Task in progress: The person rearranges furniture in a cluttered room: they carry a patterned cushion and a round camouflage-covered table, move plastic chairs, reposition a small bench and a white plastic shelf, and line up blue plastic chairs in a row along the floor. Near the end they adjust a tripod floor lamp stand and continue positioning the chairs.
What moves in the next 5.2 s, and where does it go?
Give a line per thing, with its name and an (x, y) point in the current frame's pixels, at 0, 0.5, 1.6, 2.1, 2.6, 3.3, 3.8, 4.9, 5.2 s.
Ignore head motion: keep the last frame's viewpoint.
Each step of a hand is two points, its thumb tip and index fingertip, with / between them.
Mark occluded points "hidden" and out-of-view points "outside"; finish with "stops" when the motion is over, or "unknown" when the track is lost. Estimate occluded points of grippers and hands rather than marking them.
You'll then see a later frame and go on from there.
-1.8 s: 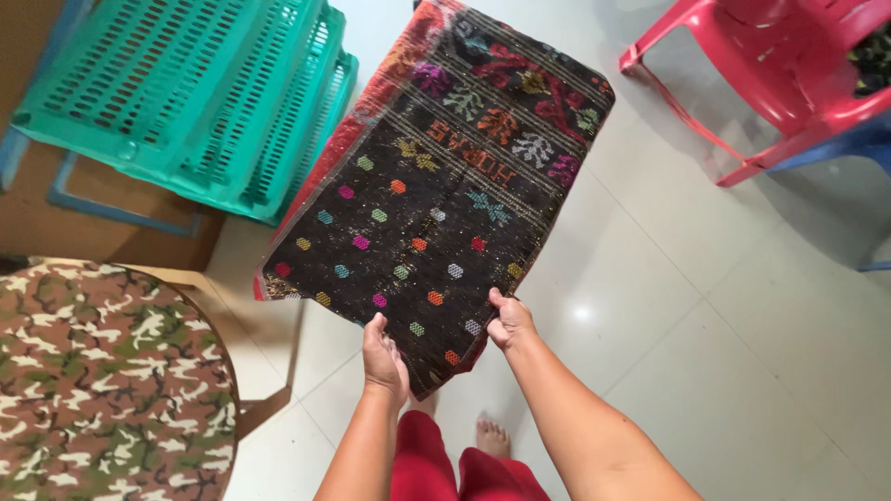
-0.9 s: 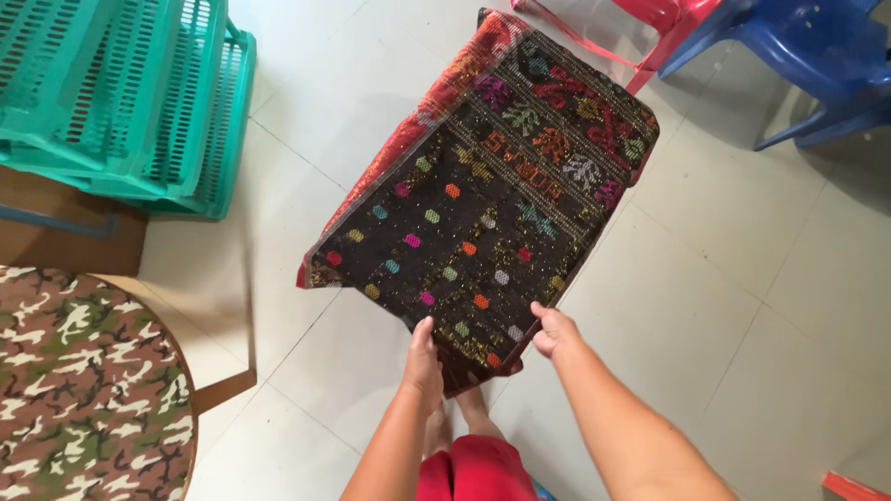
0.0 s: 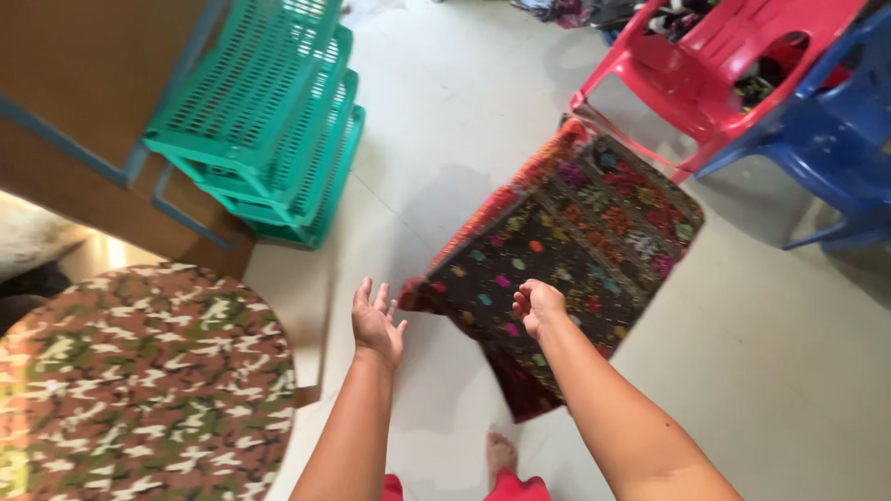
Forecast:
green plastic tiered rack: (258, 118) (258, 118) (258, 116) (275, 104) (304, 102) (332, 90) (384, 97) (447, 161) (447, 161)
left hand: (361, 285)/(366, 277) (222, 246)/(239, 245) (264, 195)/(229, 219) (254, 183)/(217, 193) (281, 190)/(254, 196) (284, 185)/(260, 181) (317, 180)/(302, 188) (294, 179)/(281, 198) (273, 201)/(272, 214)
right hand: (528, 283)/(527, 283) (405, 240)/(402, 246) (305, 173)/(320, 175) (296, 163)/(306, 168) (325, 167)/(332, 171) (337, 166)/(348, 173) (375, 173)/(381, 177) (403, 197)/(435, 208) (401, 237)/(431, 242)

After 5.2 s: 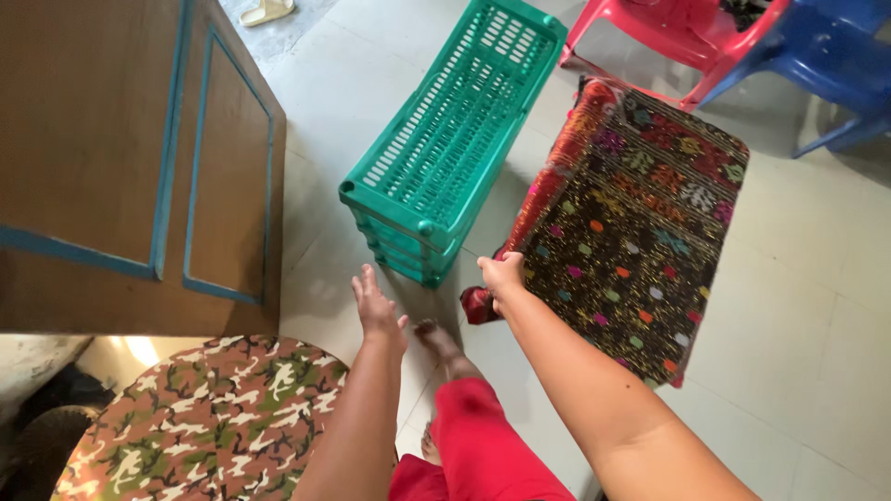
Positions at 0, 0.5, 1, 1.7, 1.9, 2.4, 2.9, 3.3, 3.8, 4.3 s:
round camouflage table: (209, 431) (209, 431) (209, 431) (209, 431) (209, 431) (209, 431) (209, 431) (209, 431) (209, 431) outside
left hand: (365, 268)/(353, 279) (387, 368)/(374, 364) outside outside outside outside outside outside outside outside
right hand: (480, 261)/(505, 255) (519, 344)/(543, 329) (532, 476)/(545, 447) outside outside outside outside outside outside outside

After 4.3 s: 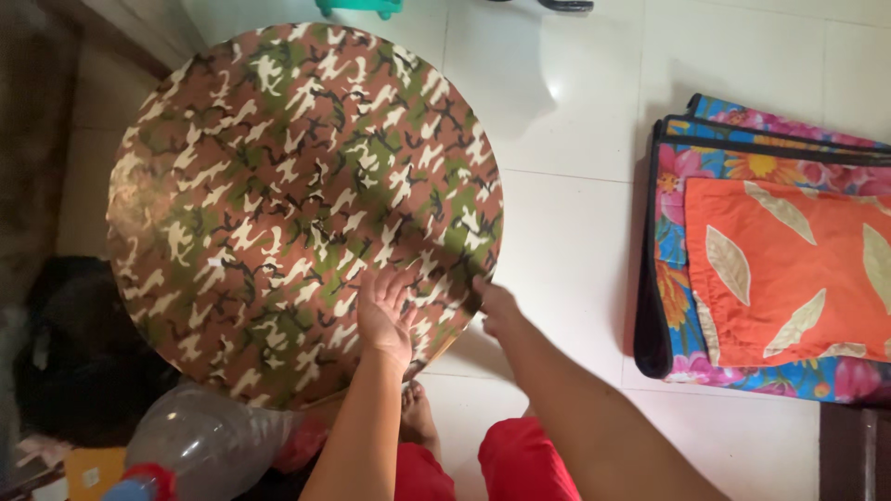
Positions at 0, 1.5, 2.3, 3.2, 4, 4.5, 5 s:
round camouflage table: (305, 216) (380, 197) (391, 153) (387, 87) (360, 14) stops
left hand: (362, 275)/(392, 265) (390, 283)/(363, 294) (360, 300)/(376, 301) (352, 230)/(365, 224) (481, 114)/(491, 128) (643, 80)/(638, 98) outside/(754, 16)
right hand: (476, 278)/(472, 283) (552, 213)/(548, 214) (515, 275)/(509, 270) (553, 188)/(565, 187) (649, 229)/(636, 224) (757, 262)/(743, 257) (827, 206)/(814, 203)

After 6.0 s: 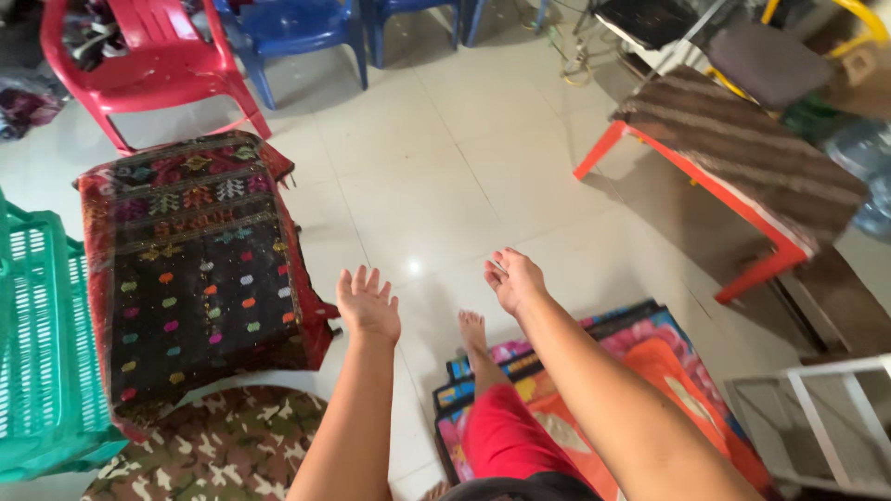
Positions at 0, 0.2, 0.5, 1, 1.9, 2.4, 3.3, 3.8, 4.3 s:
red plastic armchair: (153, 67) (153, 67) (153, 67) (153, 67) (153, 67) (153, 67) (153, 67) (171, 38) (168, 30)
left hand: (345, 272)/(365, 264) (336, 210)/(351, 209) (343, 132)/(353, 141) (327, 79)/(334, 90) (266, 3)/(274, 18) outside/(253, 16) (192, 1)/(201, 17) (188, 10)/(194, 23) (191, 26)/(197, 39)
right hand: (507, 252)/(503, 249) (490, 190)/(487, 192) (472, 126)/(468, 129) (439, 69)/(436, 74) outside outside outside (220, 6)/(207, 3) (224, 16)/(218, 23)

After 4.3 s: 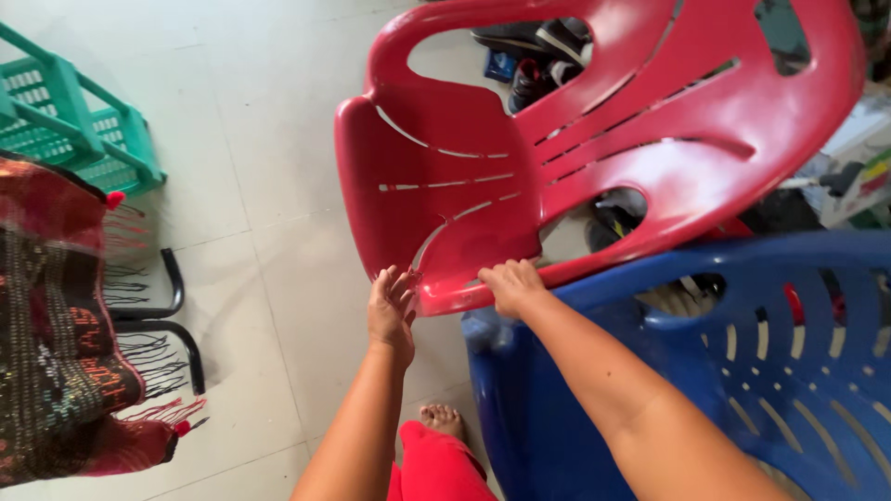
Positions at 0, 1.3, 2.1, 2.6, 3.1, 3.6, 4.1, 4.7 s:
red plastic armchair: (529, 160) (399, 210) stops
blue plastic armchair: (682, 369) (682, 369) (682, 369) (682, 369) (682, 369) (676, 354) (684, 361) (584, 432)
left hand: (383, 271)/(396, 265) (223, 389)/(263, 353) outside outside outside outside outside outside
right hand: (499, 293)/(485, 280) (356, 390)/(342, 372) outside outside outside outside outside outside

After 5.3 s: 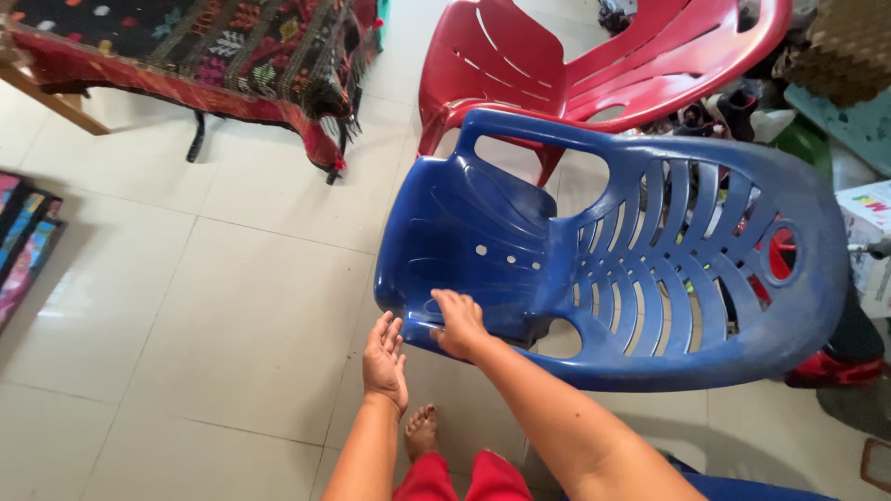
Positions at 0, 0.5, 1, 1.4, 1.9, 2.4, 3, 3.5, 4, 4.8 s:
left hand: (375, 325)/(388, 312) (356, 390)/(364, 362) outside outside outside outside outside outside outside outside
right hand: (433, 334)/(433, 291) (426, 351)/(412, 315) (419, 454)/(390, 423) outside outside outside outside outside outside outside

